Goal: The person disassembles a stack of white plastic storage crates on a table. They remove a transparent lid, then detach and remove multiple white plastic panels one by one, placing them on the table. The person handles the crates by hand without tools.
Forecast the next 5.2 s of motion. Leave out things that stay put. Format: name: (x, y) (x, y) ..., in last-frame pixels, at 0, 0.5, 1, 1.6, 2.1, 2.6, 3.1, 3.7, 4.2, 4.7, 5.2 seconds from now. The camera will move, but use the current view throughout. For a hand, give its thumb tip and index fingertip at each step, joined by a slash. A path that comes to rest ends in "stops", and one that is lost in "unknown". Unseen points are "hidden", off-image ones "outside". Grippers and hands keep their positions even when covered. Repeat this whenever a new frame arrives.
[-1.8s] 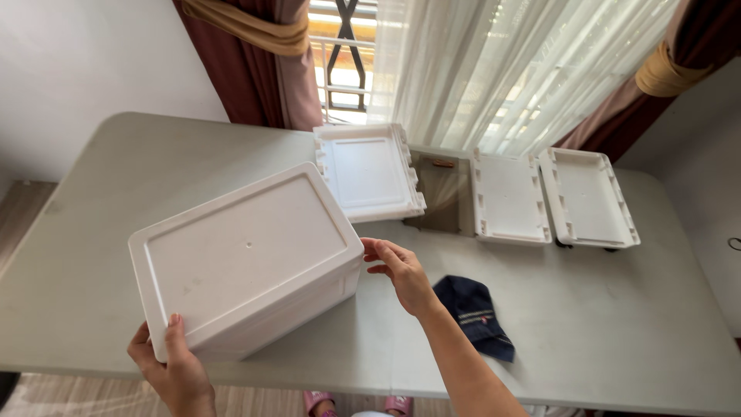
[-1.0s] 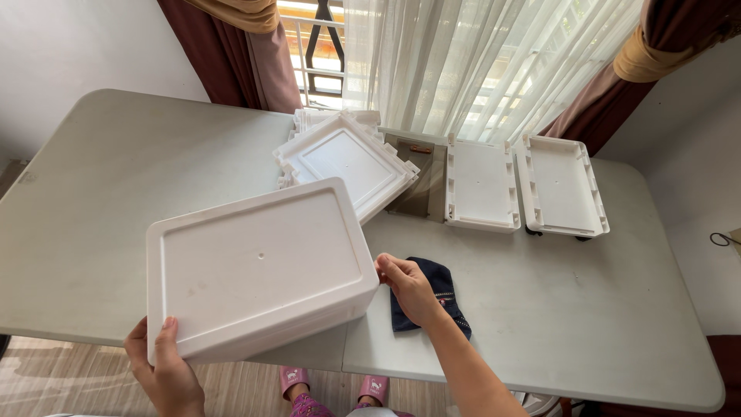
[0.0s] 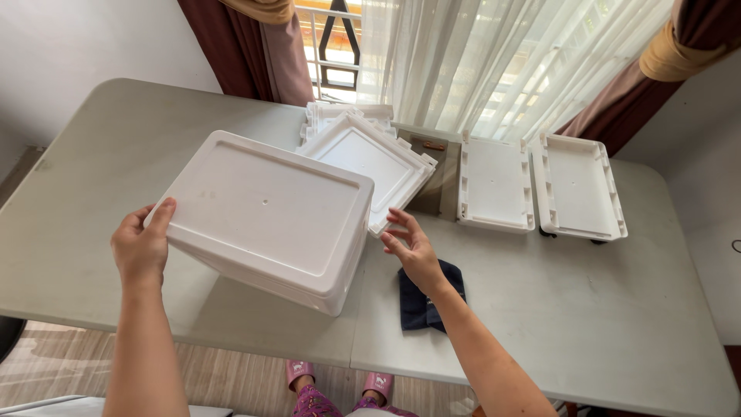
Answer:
white plastic crate lid: (265, 204) (235, 182) (206, 187) stops
white plastic crate body: (274, 239) (253, 215) (226, 222) stops
white notched plastic panel: (366, 167) (366, 167) (360, 165) (370, 171) (362, 143) (350, 121) (331, 123) (350, 136) (336, 137) (326, 131) (326, 131)
stack of white notched panels: (340, 123) (340, 123) (340, 123) (340, 123) (340, 123) (340, 123) (340, 123) (356, 155) (336, 149) (322, 141) (322, 141)
left hand: (171, 200)/(160, 208) (161, 162)/(141, 176) (206, 117)/(200, 106) (306, 135)/(306, 129) (305, 141)/(305, 140) (304, 141)/(303, 142) (303, 140)/(302, 142) (304, 139)/(304, 142) (304, 142)/(304, 143) (306, 132)/(309, 129) (159, 133)/(142, 118)
right hand: (384, 234)/(389, 209) (336, 223)/(339, 187) (383, 203)/(403, 194) (388, 213)/(392, 219) (359, 187)/(358, 188) (344, 162)/(351, 167) (364, 186)/(363, 200) (400, 180)/(408, 183) (363, 190)/(373, 189) (357, 179)/(365, 175) (298, 257)/(303, 205)

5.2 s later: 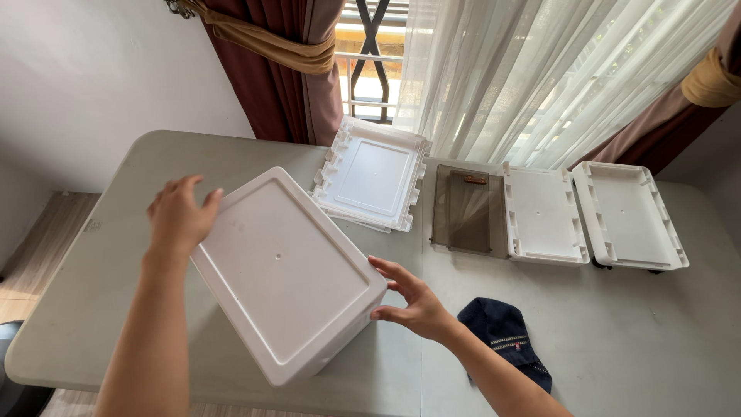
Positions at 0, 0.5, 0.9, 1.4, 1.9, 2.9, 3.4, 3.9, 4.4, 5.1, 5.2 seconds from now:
white plastic crate lid: (279, 257) (298, 267) (384, 274) (492, 297) (533, 272) (545, 264) (540, 257) (538, 247) (543, 241) (532, 271) (528, 270)
white plastic crate body: (293, 286) (311, 295) (384, 301) (479, 329) (516, 310) (519, 303) (515, 311) stops
left hand: (216, 191)/(199, 177) (234, 230)/(221, 225) (308, 267)/(290, 258) (406, 296)/(391, 288) (452, 269)/(439, 260) (446, 276)/(448, 260) (442, 247)/(448, 258) (444, 233)/(455, 240) (447, 227)/(460, 236) (453, 220)/(437, 210) (453, 214)/(440, 207)
right hand: (372, 317)/(369, 260) (396, 316)/(401, 265) (497, 296)/(500, 257) (610, 283)/(584, 254) (614, 258)/(621, 233) (624, 280)/(626, 274) (632, 273)/(625, 281) (638, 250)/(623, 263) (648, 237)/(626, 247) (619, 237)/(608, 244) (614, 238)/(605, 246)

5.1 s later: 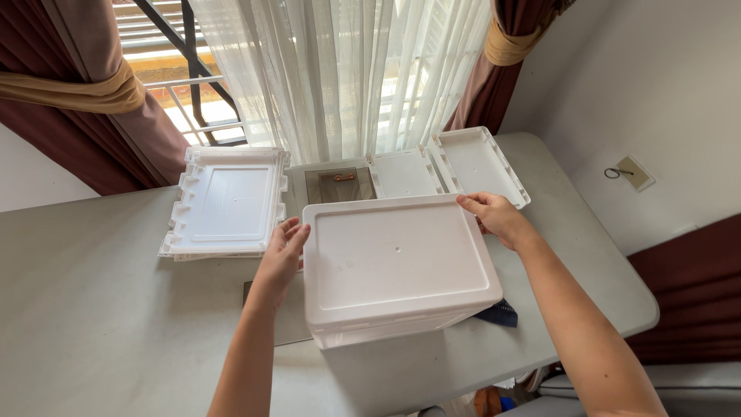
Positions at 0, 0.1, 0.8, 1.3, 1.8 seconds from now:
left hand: (305, 226)/(297, 220) (305, 220)/(301, 216) (311, 211)/(310, 209) (310, 212)/(311, 209) (307, 207)/(316, 208)

